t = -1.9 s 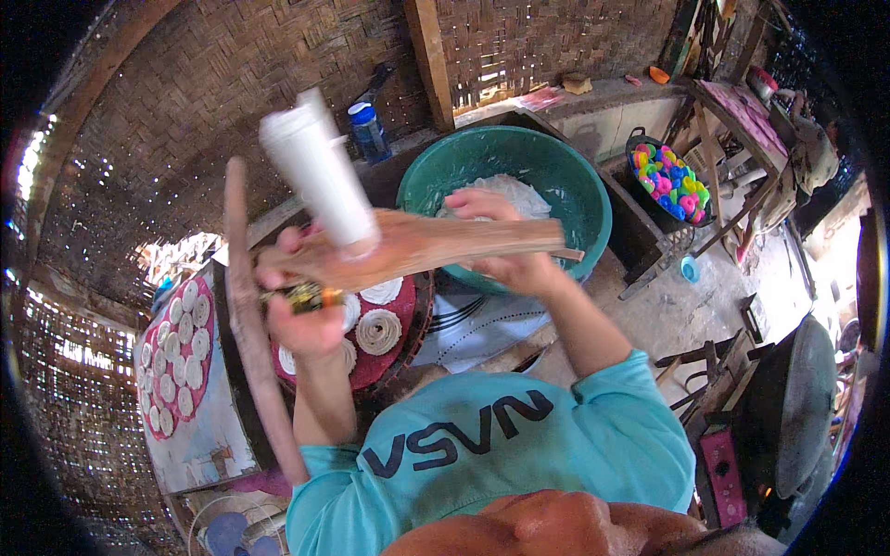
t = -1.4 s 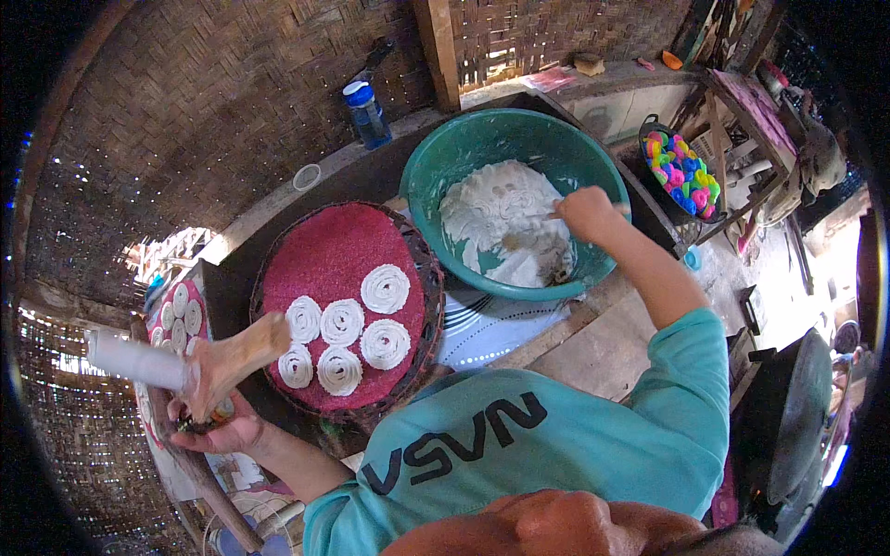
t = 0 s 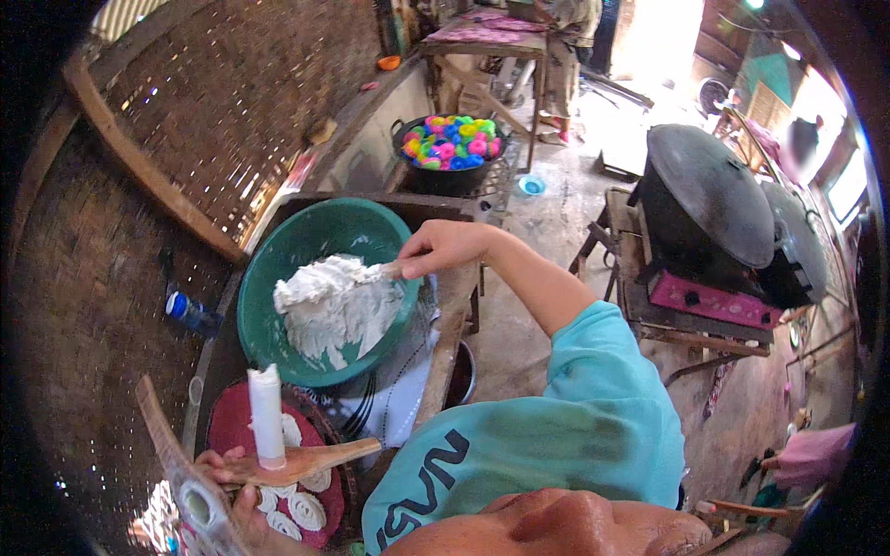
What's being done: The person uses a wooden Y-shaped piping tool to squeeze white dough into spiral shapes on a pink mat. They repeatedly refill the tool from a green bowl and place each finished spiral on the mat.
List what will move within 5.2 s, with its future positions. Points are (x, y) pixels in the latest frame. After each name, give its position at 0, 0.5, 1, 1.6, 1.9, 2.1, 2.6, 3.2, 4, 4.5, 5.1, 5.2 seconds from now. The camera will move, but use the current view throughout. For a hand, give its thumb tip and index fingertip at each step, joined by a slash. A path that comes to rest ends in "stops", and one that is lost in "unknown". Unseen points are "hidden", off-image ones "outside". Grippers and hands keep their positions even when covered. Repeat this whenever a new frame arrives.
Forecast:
dark wooden press handle with orange barrel: (195, 500) (295, 391) (346, 375) (303, 360) (320, 359) (327, 352) (294, 365) (311, 352) (281, 340) (283, 329) (240, 367) (211, 415)
light wooden plunger with white piston: (275, 466) (344, 403) (329, 396) (300, 384) (313, 384) (325, 384) (326, 388) (317, 383) (312, 363) (314, 351) (308, 375) (281, 408)
flat wooden spatula: (373, 274) (401, 305) (374, 280) (333, 274) (341, 292) (346, 301) (308, 238) (320, 295) (318, 285) (329, 285) (362, 274) (349, 255)
left hand: (245, 490)/(207, 463) (280, 367)/(283, 358) (360, 385)/(328, 348) (318, 367)/(289, 341) (329, 364)/(302, 343) (327, 360)/(305, 344) (309, 361)/(289, 335) (324, 359)/(292, 339) (278, 339)/(262, 324) (278, 330)/(272, 320) (264, 363)/(251, 356) (244, 399)/(230, 389)
right hand: (404, 279)/(401, 274) (445, 299)/(427, 320) (394, 280)/(368, 256) (370, 278)/(349, 268) (360, 301)/(336, 289) (338, 340)/(322, 340) (338, 258)/(324, 233) (312, 318)/(311, 289) (332, 315)/(326, 295) (323, 324)/(316, 310) (355, 306)/(350, 290) (362, 288)/(358, 268)

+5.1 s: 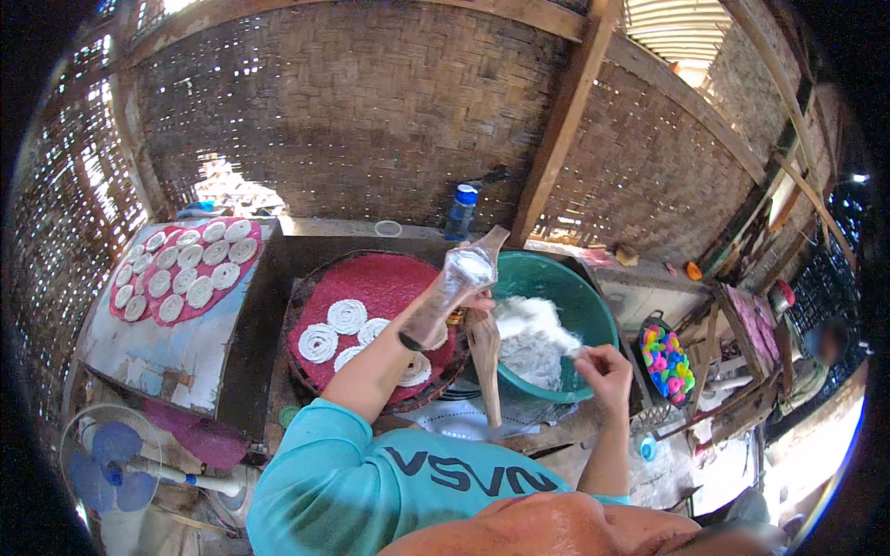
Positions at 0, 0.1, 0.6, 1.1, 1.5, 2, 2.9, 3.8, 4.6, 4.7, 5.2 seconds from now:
dark wooden press handle with orange barrel: (463, 278) (427, 264) (392, 321) (406, 323) (408, 331) (244, 411) (234, 412) (307, 363) (470, 336) (473, 329) (437, 334)
light wooden plunger with white piston: (484, 341) (467, 330) (519, 332) (493, 323) (459, 320) (197, 414) (176, 425) (353, 331) (507, 284) (506, 280) (479, 293)
flat wooden spatula: (570, 347) (573, 329) (565, 345) (557, 360) (550, 372) (550, 372) (550, 372) (550, 372) hidden hidden hidden
round woven tray with pink mat: (375, 328) (375, 328) (375, 328) (375, 328) (375, 328) (368, 340) (359, 346) stops
left hand: (479, 299)/(476, 285) (463, 295)/(460, 278) (431, 343)/(433, 264) (408, 357)/(408, 331) (403, 364)/(397, 347) (200, 385)/(226, 358) (249, 436)/(262, 382) (312, 381)/(329, 356) (424, 251)/(463, 148) (425, 239)/(444, 166) (391, 256)/(405, 209)
right hand: (575, 357)/(582, 347) (580, 355)/(589, 344) (582, 354)/(515, 312) (471, 396)/(514, 316) (442, 404)/(468, 315) (461, 313)/(465, 308) (462, 365)/(456, 372) (434, 394)/(383, 392) (574, 337)/(470, 367) (576, 333)/(475, 367) (542, 319)/(465, 355)

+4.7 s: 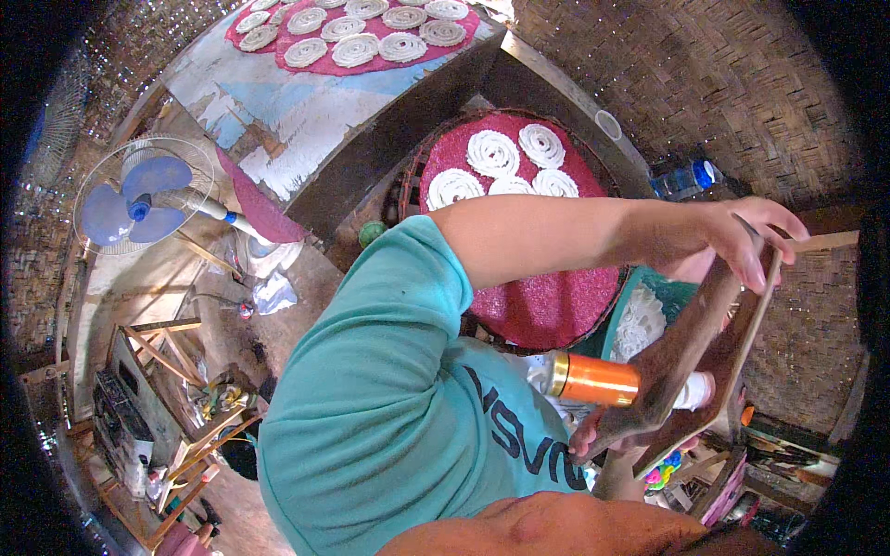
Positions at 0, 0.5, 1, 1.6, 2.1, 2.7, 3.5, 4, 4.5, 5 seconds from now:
dark wooden press handle with orange barrel: (659, 378) (616, 321) (597, 305) (602, 315) (612, 331) (613, 327) (601, 294) (644, 316) (644, 314) (614, 290)
light wooden plunger with white piston: (723, 382) (683, 337) (661, 320) (670, 336) (676, 361) (669, 363) (639, 340) (675, 345) (685, 350) (671, 317)
left hand: (743, 299)/(797, 240) (659, 217)/(704, 185) (639, 147)/(675, 171) (634, 136)/(680, 168) (637, 128)/(696, 168) (614, 132)/(687, 167) (587, 256)/(575, 279) (558, 274)/(532, 273) (516, 329)/(535, 304) (673, 63)/(725, 137)
right hand: (687, 445)/(612, 384) (684, 401)/(609, 353) (666, 385)/(597, 334) (668, 403)/(611, 343) (661, 427)/(622, 359) (641, 452)/(628, 376) (619, 425)/(615, 359) (647, 413)/(629, 354) (647, 427)/(643, 345) (643, 393)/(603, 323)

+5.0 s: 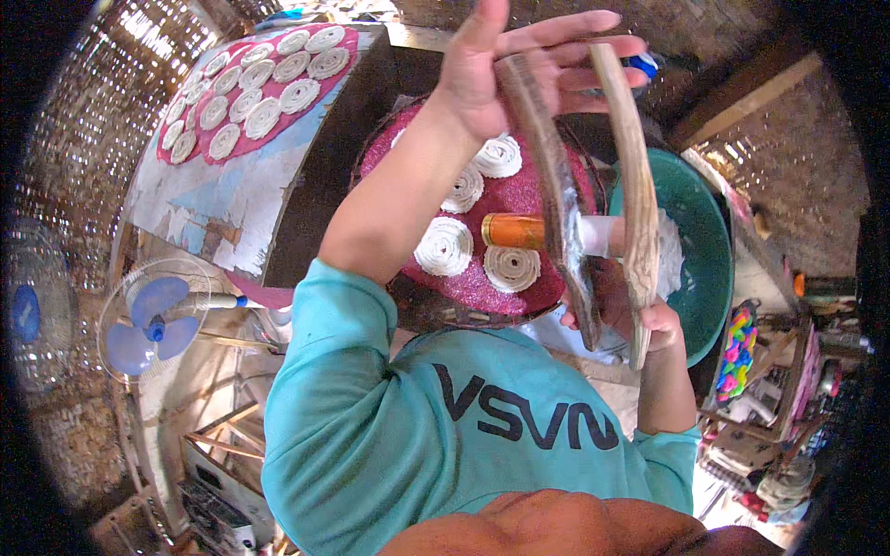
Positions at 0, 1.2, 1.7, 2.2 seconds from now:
dark wooden press handle with orange barrel: (562, 229) (557, 185) (559, 173) (564, 201)
light wooden plunger with white piston: (638, 229) (605, 176) (613, 171) (612, 200)
left hand: outside/(604, 11) (409, 27)/(482, 20) (379, 5)/outside (405, 25)/(478, 26)
right hand: (651, 320)/(587, 261) (644, 246)/(602, 223) (645, 253)/(621, 232) (634, 280)/(618, 259)

